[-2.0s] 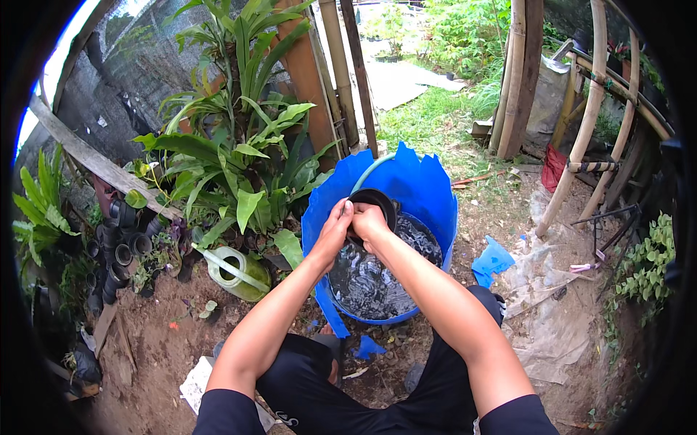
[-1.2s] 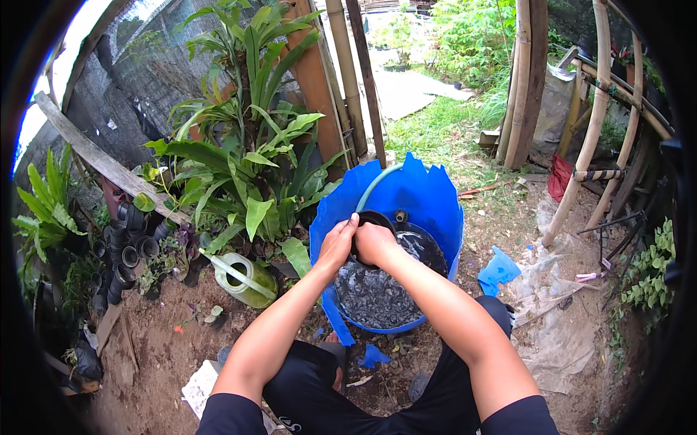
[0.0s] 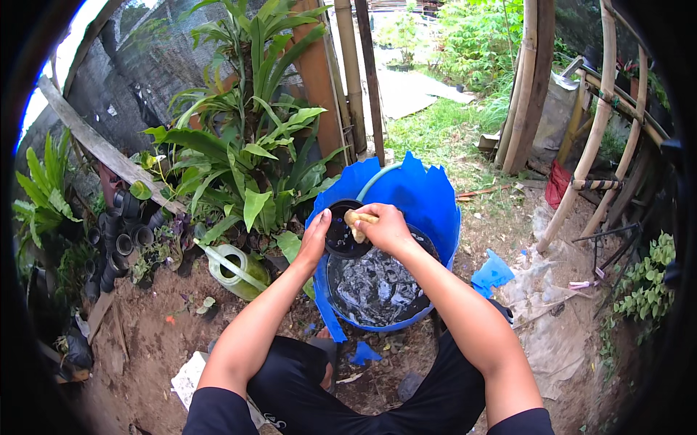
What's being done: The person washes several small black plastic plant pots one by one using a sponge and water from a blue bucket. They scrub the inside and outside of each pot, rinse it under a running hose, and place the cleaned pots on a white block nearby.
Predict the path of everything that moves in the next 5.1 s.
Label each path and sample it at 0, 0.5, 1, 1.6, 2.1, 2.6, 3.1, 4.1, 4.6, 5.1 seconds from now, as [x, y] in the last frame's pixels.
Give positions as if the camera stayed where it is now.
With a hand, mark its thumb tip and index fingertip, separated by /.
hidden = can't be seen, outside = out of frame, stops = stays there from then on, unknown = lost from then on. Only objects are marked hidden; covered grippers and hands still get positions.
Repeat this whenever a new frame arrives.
small black plastic plant pot: [347, 228] [350, 226] [351, 226] [367, 222] [368, 229] [380, 268] [372, 292] [364, 283] [354, 283] [352, 286]
yellowish sponge: [357, 222] [364, 217] [357, 220] hidden hidden hidden hidden hidden [382, 246] [384, 254]
left hand: [325, 209]/[333, 211] [326, 209]/[334, 209] [327, 209]/[335, 208] [342, 211]/[348, 202] [350, 217]/[350, 207] [378, 262]/[366, 254] [369, 298]/[362, 289] [349, 285]/[346, 263] [340, 295]/[339, 265] [343, 287]/[344, 291]
right hand: [356, 224]/[357, 216] [363, 216]/[364, 209] [357, 221]/[361, 211] [343, 232]/[341, 225] [353, 240]/[354, 238] [369, 267]/[369, 270] [373, 287]/[375, 284] [354, 283]/[352, 281] [382, 251]/[382, 252] [387, 244]/[384, 247]

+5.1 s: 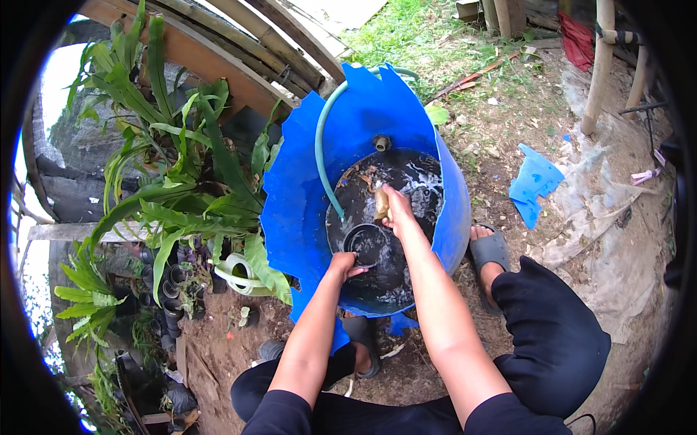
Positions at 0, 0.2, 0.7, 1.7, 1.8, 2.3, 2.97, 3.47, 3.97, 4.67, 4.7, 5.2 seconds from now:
small black plastic plant pot: [366, 246] [364, 233] [354, 209] [387, 218] [385, 219] [372, 217] [364, 224] [355, 224] [366, 225] [381, 237] [382, 237] [391, 229]
yellowish sponge: [381, 202] [384, 189] [371, 176] [349, 223] [355, 222] [394, 203] [377, 213] [432, 202] [416, 208] [386, 219] [383, 223] [380, 208]
left hand: [356, 252]/[360, 255] [350, 247]/[358, 251] [358, 223]/[380, 219] [397, 237]/[397, 242] [395, 237]/[395, 241] [369, 238]/[359, 220] [382, 240]/[379, 227] [341, 246]/[363, 233] [339, 250]/[377, 230] [354, 260]/[370, 246] [356, 262]/[373, 247] [359, 250]/[385, 239]
right hand: [379, 190]/[379, 194] [371, 188]/[379, 188] [361, 180]/[376, 170] [344, 223]/[343, 213] [349, 220]/[348, 209] [381, 199]/[387, 186] [366, 208]/[371, 192] [429, 182]/[431, 181] [421, 229]/[427, 226] [378, 221]/[380, 208] [376, 226]/[381, 214] [379, 209]/[377, 199]

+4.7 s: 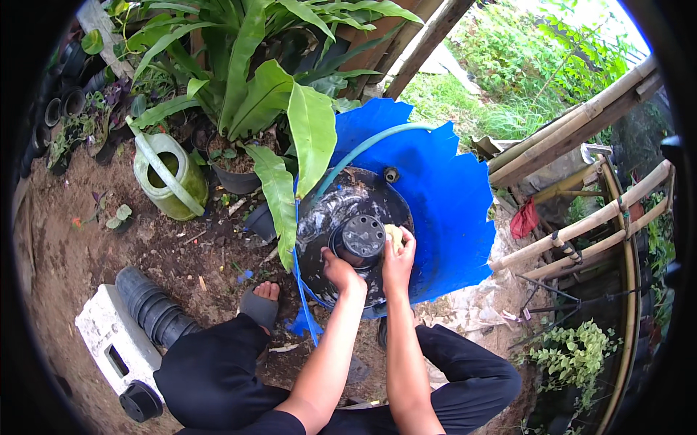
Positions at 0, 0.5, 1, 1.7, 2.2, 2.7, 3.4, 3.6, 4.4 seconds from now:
small black plastic plant pot: [358, 240] [377, 241] [382, 242] [392, 253] [392, 253] [392, 243] [389, 248] [399, 257] [338, 230]
yellowish sponge: [393, 236] [402, 225] hidden hidden [423, 234] [413, 231] hidden hidden [372, 254]
left hand: [321, 246]/[336, 242] [337, 238]/[356, 243] [350, 229]/[362, 234] [377, 225]/[371, 248] [360, 228]/[365, 252] [370, 225]/[378, 242] [400, 240]/[397, 255] [382, 237]/[388, 245] [337, 235]/[336, 236]
right hand: [389, 235]/[392, 227] [404, 226]/[403, 217] [409, 237]/[404, 230] [408, 231]/[401, 224] [428, 226]/[430, 214] [416, 238]/[417, 225] [407, 219]/[405, 218] [404, 225]/[394, 224] [371, 234]/[368, 242]

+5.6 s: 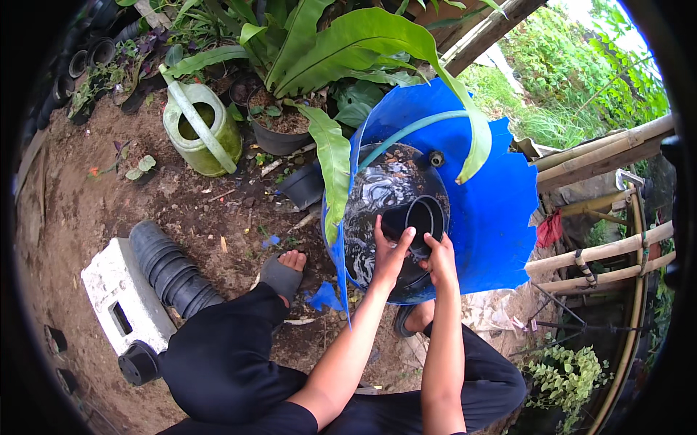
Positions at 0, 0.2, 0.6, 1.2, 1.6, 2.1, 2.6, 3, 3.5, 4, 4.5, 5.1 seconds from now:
small black plastic plant pot: [414, 222] [404, 224] [408, 220] [419, 234] [418, 235] [374, 220] [371, 216] [397, 215] [405, 216] [420, 229] [380, 223] [377, 232]
yellowish sponge: hidden hidden hidden hidden hidden [421, 220] [433, 218] [442, 216] [416, 215] [447, 219] [481, 224] [512, 231]
left hand: [411, 229]/[381, 218] [414, 231]/[373, 213] [424, 240]/[381, 210] [428, 250]/[403, 217] [431, 250]/[402, 213] [399, 226]/[353, 209] [394, 223]/[347, 211] [380, 220]/[361, 205] [394, 225]/[376, 203] [420, 240]/[394, 213] [400, 234]/[353, 216] [384, 228]/[353, 203]
right hand: [429, 232]/[426, 229] [453, 226]/[443, 240] [422, 238]/[418, 225] [411, 244]/[406, 230] [414, 240]/[414, 233] [427, 216]/[422, 202] [378, 258]/[383, 256] [443, 212]/[437, 214] [419, 228]/[420, 210] [406, 242]/[403, 239] [488, 240]/[485, 227] [516, 246]/[516, 233]

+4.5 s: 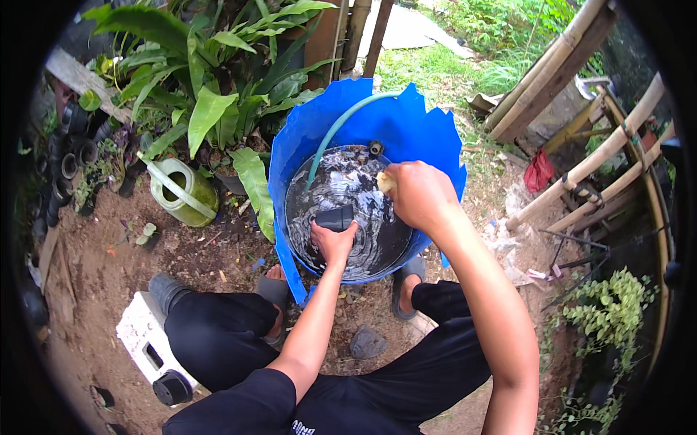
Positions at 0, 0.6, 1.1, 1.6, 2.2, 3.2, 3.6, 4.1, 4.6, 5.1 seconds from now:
small black plastic plant pot: [334, 220] [358, 232] [356, 233] [365, 208] [371, 207] [111, 364] [133, 416] [147, 417] [149, 411] [139, 421]
yellowish sponge: [386, 182] [411, 175] [390, 168] [403, 174] [411, 174] [388, 154] [387, 154] [387, 157] [385, 159] [382, 160]
left hand: [354, 223]/[311, 221] [351, 225]/[319, 213] [338, 243]/[328, 236] [342, 220]/[337, 186] [344, 209]/[352, 177] [129, 342]/[88, 332] [150, 404]/[122, 398] [162, 405]/[140, 397] [167, 401]/[144, 393] [188, 395]/[161, 384]
right hand: [398, 193]/[393, 183] [424, 186]/[419, 175] [406, 180]/[398, 165] [410, 185]/[408, 171] [415, 186]/[410, 165] [391, 163]/[390, 151] [390, 161]/[389, 150] [390, 166]/[390, 154] stops

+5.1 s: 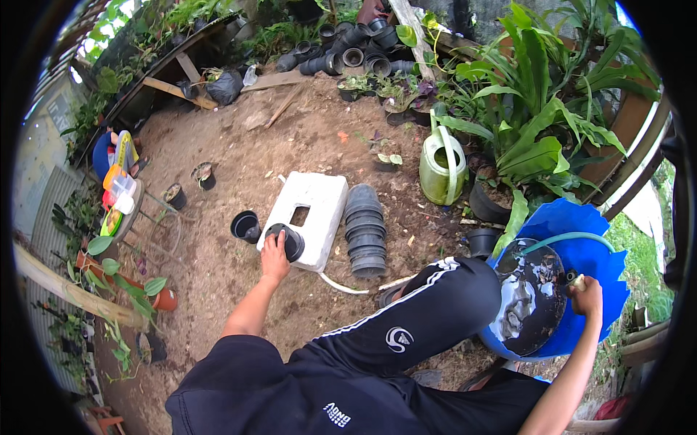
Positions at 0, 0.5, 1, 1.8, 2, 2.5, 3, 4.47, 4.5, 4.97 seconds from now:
small black plastic plant pot: [246, 226] [246, 226] [265, 192] [437, 132] [567, 214] [542, 273] [527, 300] [514, 312] [513, 313] [548, 289]
yellowish sponge: [576, 283] [583, 294] [577, 320] [565, 287] [582, 282] [587, 299] [589, 311] stops
left hand: [283, 258]/[280, 230] [257, 247]/[248, 236] [264, 211]/[261, 196] [356, 147]/[358, 133] [516, 221]/[523, 212] [517, 311]/[522, 302] [513, 298]/[503, 296] [509, 292]/[499, 302] [509, 292]/[500, 302] [558, 271]/[541, 266]
right hand: [574, 291]/[580, 284] [581, 300]/[586, 293] [578, 328]/[584, 312] [563, 298]/[571, 277] [577, 297]/[586, 280] [583, 319]/[591, 309] [584, 328]/[590, 320] [577, 325]/[585, 317] [577, 325]/[586, 316] [582, 320]/[590, 310]

